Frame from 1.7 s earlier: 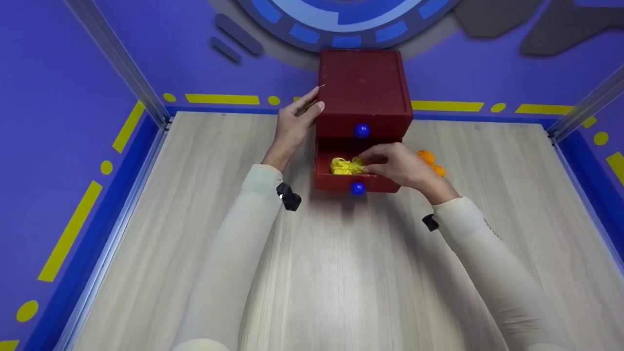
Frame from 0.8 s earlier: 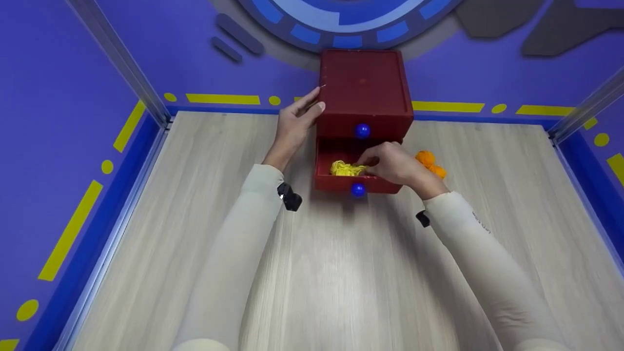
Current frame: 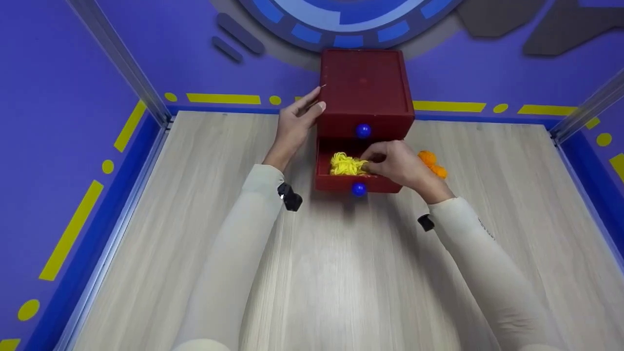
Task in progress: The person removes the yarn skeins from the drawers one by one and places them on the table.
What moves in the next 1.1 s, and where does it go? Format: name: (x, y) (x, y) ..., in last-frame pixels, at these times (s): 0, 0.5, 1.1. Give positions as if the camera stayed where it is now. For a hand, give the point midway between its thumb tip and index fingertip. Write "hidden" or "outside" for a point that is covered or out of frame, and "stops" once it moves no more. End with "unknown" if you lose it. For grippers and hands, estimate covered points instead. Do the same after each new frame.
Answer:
yellow yarn skein: (350, 165) (356, 159) (378, 148)
right hand: (364, 170) (371, 164) (394, 155)

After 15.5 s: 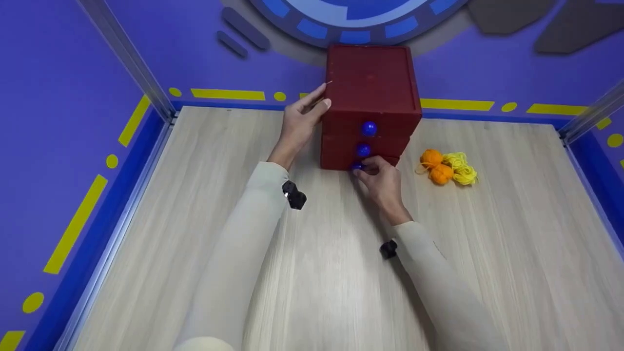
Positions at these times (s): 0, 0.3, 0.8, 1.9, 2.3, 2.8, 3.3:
red bottom drawer with blue knob: (359, 164) (358, 164) (359, 169) (359, 182) (359, 186) (359, 188) (358, 191)
neon green yarn skein: hidden hidden (372, 161) (371, 170) (372, 173) stops
right hand: (361, 172) (362, 173) (362, 179) (362, 193) (363, 196) (363, 199) (362, 201)

